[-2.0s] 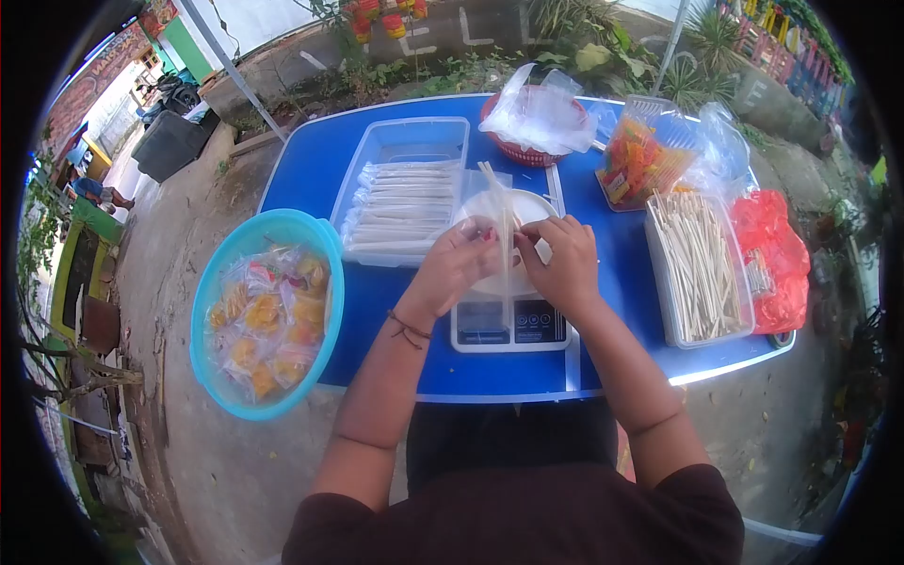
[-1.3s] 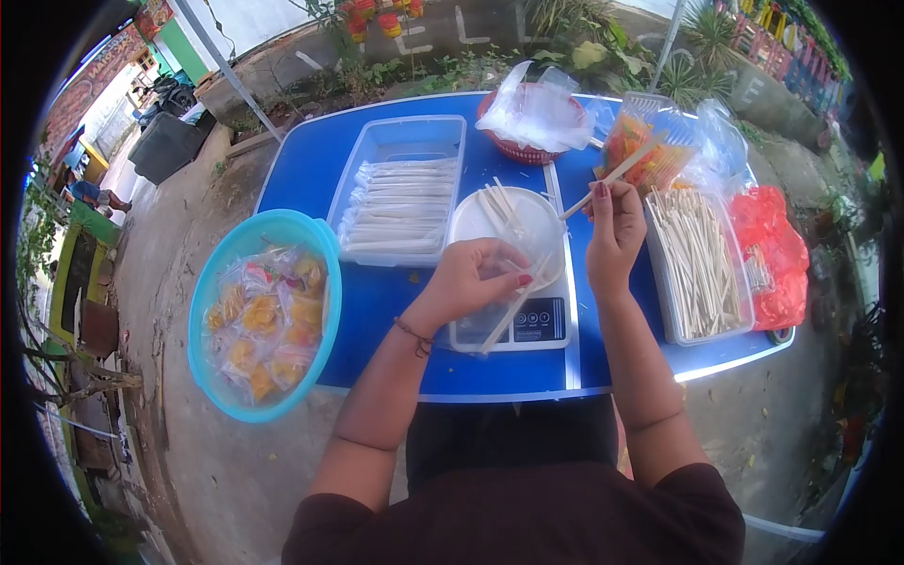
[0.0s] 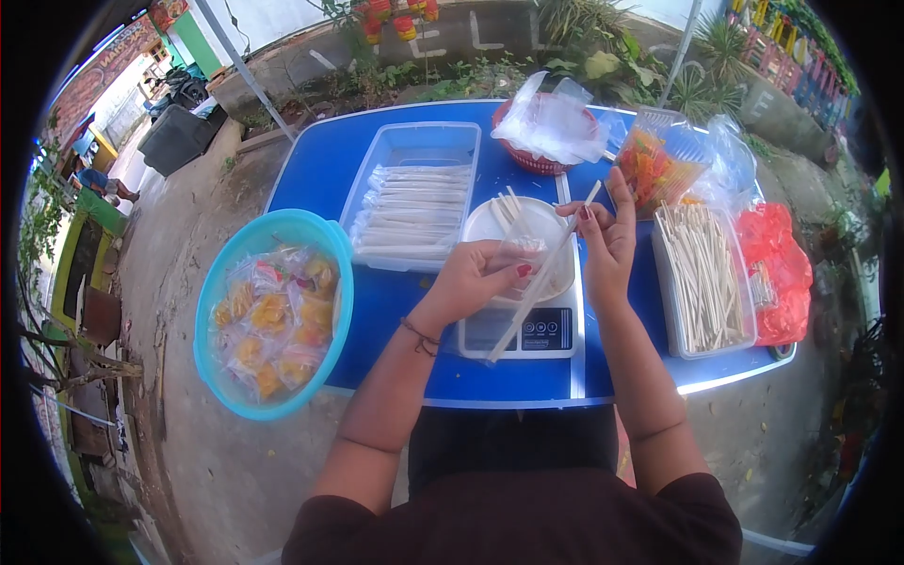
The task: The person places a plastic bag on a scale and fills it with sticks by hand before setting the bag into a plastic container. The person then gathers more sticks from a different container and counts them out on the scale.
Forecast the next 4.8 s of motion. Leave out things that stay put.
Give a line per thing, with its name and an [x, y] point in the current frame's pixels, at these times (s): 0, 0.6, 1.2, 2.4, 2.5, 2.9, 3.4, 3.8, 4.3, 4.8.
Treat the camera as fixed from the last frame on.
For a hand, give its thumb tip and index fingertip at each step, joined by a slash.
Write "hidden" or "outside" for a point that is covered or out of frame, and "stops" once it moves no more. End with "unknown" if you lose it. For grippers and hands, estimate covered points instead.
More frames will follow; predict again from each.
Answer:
clear plastic bag with sticks: [517, 292] [517, 270] [491, 245] [510, 262] [511, 260] [516, 290] [516, 291] [515, 293] [516, 293] [524, 274]
small bunch of pale sticks: [518, 222] [518, 222] [529, 229] [526, 207] [538, 206] [631, 194] [612, 201] [577, 229] [565, 243] hidden
left hand: [524, 272]/[534, 254] [518, 270]/[527, 259] [494, 231]/[506, 224] [519, 259]/[524, 257] [520, 260]/[523, 257] [533, 289]/[531, 272] [535, 294]/[535, 272] [532, 290]/[534, 266] [529, 278]/[538, 269] [522, 269]/[533, 256]
right hand: [580, 210]/[593, 175] [552, 232]/[550, 221] [545, 249]/[554, 253] [538, 244]/[540, 242] [547, 235]/[551, 234] [610, 202]/[603, 204] [600, 208]/[592, 206] [590, 207]/[585, 183] [583, 208]/[613, 168] [580, 214]/[571, 193]

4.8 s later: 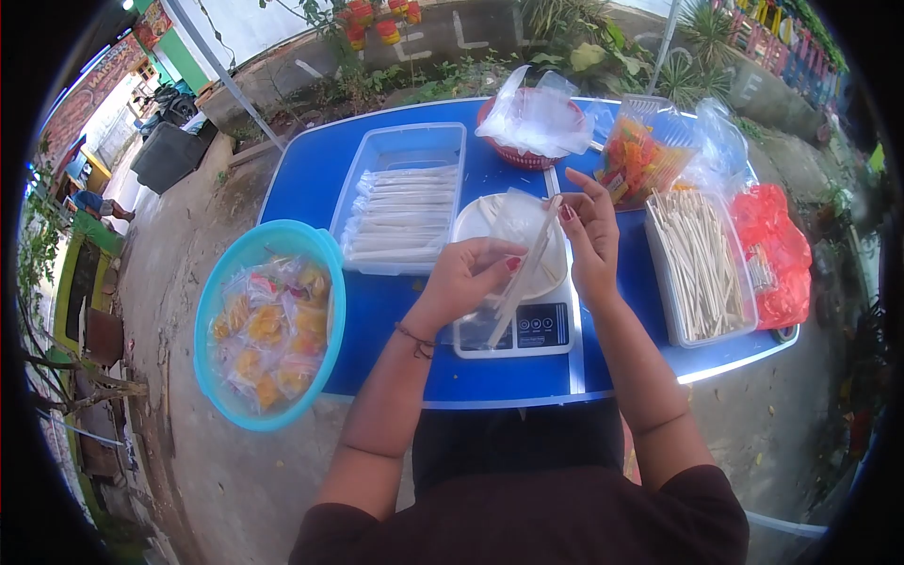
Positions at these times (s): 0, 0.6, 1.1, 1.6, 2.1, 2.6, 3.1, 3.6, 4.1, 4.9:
clear plastic bag with sticks: [514, 271] [478, 242] [476, 233] [474, 243] [488, 251] [500, 268] [498, 297] [500, 294] [504, 290] [484, 253]
small bunch of pale sticks: [508, 230] [508, 230] [506, 240] [505, 215] [500, 206] [569, 187] [605, 187] [553, 222] [541, 239] hidden
left hand: [512, 267]/[523, 253] [474, 225]/[482, 212] [475, 229]/[473, 207] [470, 221]/[483, 221] [485, 232]/[495, 232] [510, 264]/[512, 253] [524, 289]/[524, 270] [520, 281]/[522, 256] [507, 255]/[522, 255] [470, 223]/[489, 222]
right hand: [567, 208]/[557, 187] [531, 240]/[538, 233] [520, 250]/[531, 251] [531, 233]/[534, 227] [525, 235]/[527, 234] [562, 203]/[565, 204] [615, 189]/[608, 188] [568, 198]/[555, 186] [555, 204]/[558, 170] [546, 258]/[557, 257]

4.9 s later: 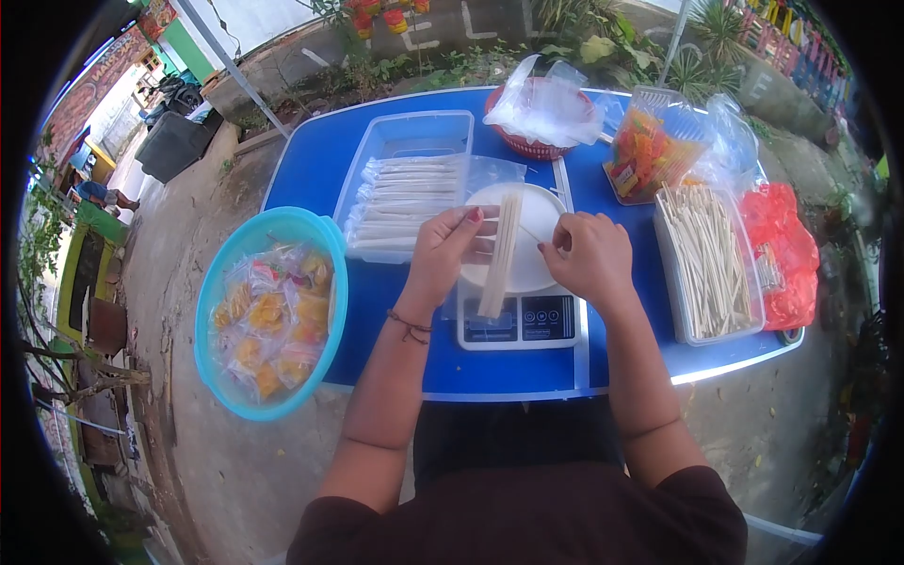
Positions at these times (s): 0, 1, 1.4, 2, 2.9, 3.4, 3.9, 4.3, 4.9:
clear plastic bag with sticks: [490, 243] [493, 244] [492, 244] [506, 258] [502, 285] [504, 282] [507, 274] [502, 248] [534, 206]
single pale stick: [528, 232] [520, 234] [498, 206] [526, 270] [619, 185] [578, 198] [533, 236] hidden hidden
left hand: [476, 211]/[496, 211] [473, 210]/[494, 211] [478, 214]/[497, 211] [487, 226]/[514, 232] [517, 263]/[529, 253] [521, 262]/[527, 251] [508, 236]/[522, 241] [489, 217]/[509, 218] [502, 236]/[506, 222]
right hand: [553, 250]/[565, 248] [536, 250]/[541, 245] [534, 246]/[536, 229] [534, 234]/[528, 217] [637, 180]/[637, 174] [598, 184]/[594, 181] [558, 204]/[559, 183] [529, 225]/[534, 210] [551, 207]/[552, 200]

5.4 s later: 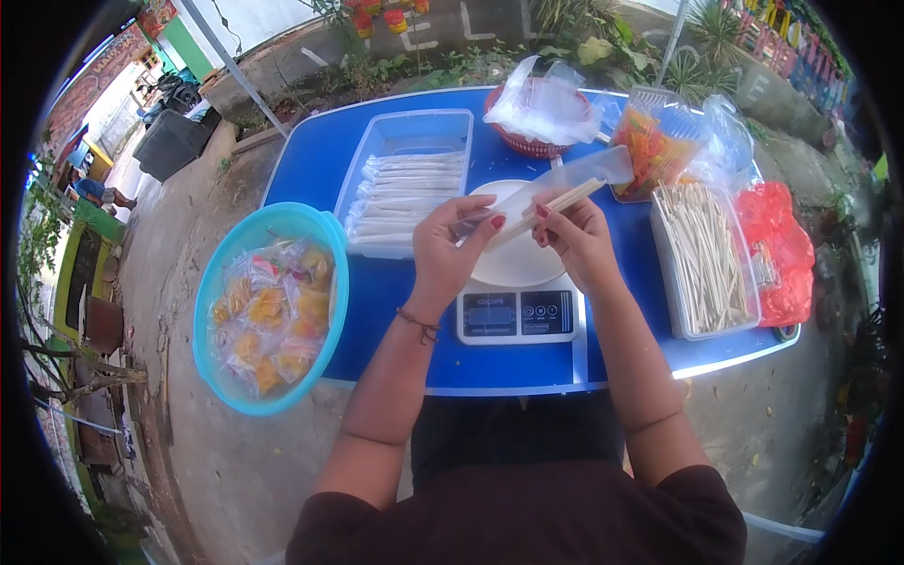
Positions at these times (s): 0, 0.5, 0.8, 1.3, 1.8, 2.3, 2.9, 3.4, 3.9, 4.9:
clear plastic bag with sticks: [545, 201] [552, 196] [544, 201] [533, 214] [528, 216] [523, 215] [472, 224] [470, 216] [490, 201] [467, 209]
left hand: [499, 220]/[492, 201] [501, 224]/[489, 200] [511, 247]/[509, 218] [515, 245]/[516, 230] [510, 243]/[512, 227] [510, 239]/[507, 225] [423, 185]/[422, 175] [404, 183]/[405, 178] [417, 186]/[418, 182] [443, 195]/[442, 184]
right hand: [542, 209]/[537, 199] [557, 202]/[551, 195] [555, 195]/[551, 187] [557, 203]/[576, 161] [552, 206]/[569, 167] [543, 215]/[561, 173] [515, 243]/[509, 234] [523, 232]/[519, 232] [538, 217]/[535, 214] [510, 250]/[509, 231]

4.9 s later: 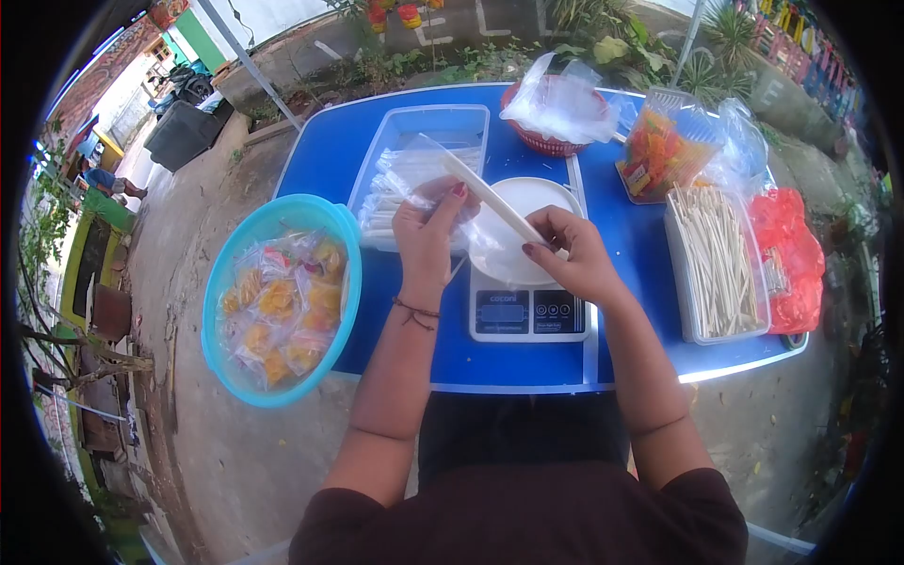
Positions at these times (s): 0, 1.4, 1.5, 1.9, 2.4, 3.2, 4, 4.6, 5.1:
right hand: [525, 248]/[525, 228] [529, 241]/[505, 205] [527, 241]/[506, 207] [525, 239]/[514, 230] [522, 238]/[511, 202] [535, 239]/[506, 208] [533, 240]/[511, 207] [529, 241]/[515, 209] [521, 243]/[516, 227]

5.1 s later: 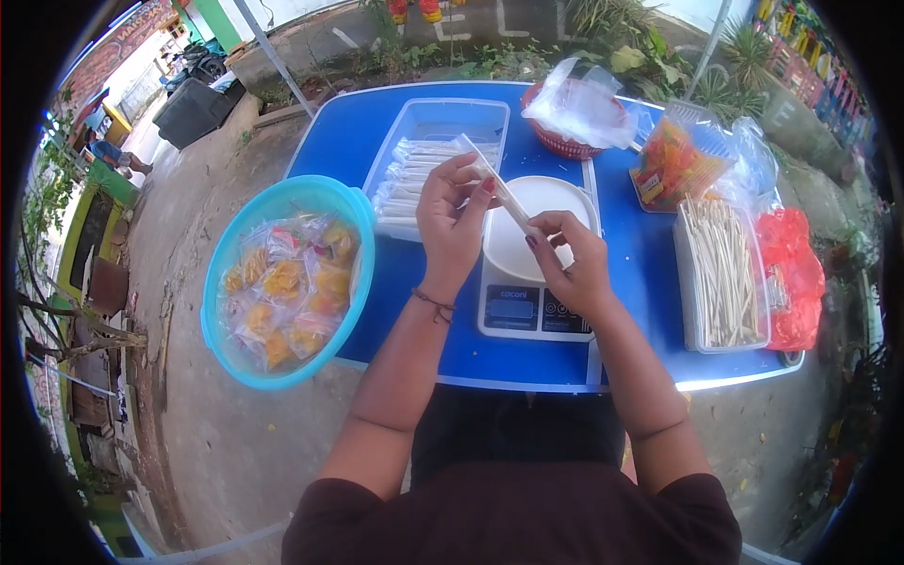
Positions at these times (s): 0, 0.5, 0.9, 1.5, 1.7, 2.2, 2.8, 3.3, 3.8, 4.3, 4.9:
clear plastic bag with sticks: [506, 196] [520, 187] [502, 171] [431, 118] [440, 127] [446, 138] stops
left hand: [492, 183]/[473, 157] [504, 192]/[491, 166] [470, 195]/[464, 166] [431, 159]/[427, 151] [439, 158]/[429, 138] [454, 163]/[453, 138] [460, 160]/[453, 136] [473, 162]/[451, 138] [474, 162]/[450, 141] [546, 172]/[542, 130] [706, 309]/[712, 278]
right hand: [538, 240]/[535, 223] [564, 218]/[559, 213] [544, 193]/[540, 186] [471, 123]/[464, 121] [479, 133]/[469, 128] [477, 138]/[472, 135] [472, 136]/[467, 140] [478, 148]/[466, 146] [470, 142]/[462, 139] [547, 142]/[539, 128] [733, 285]/[738, 288]

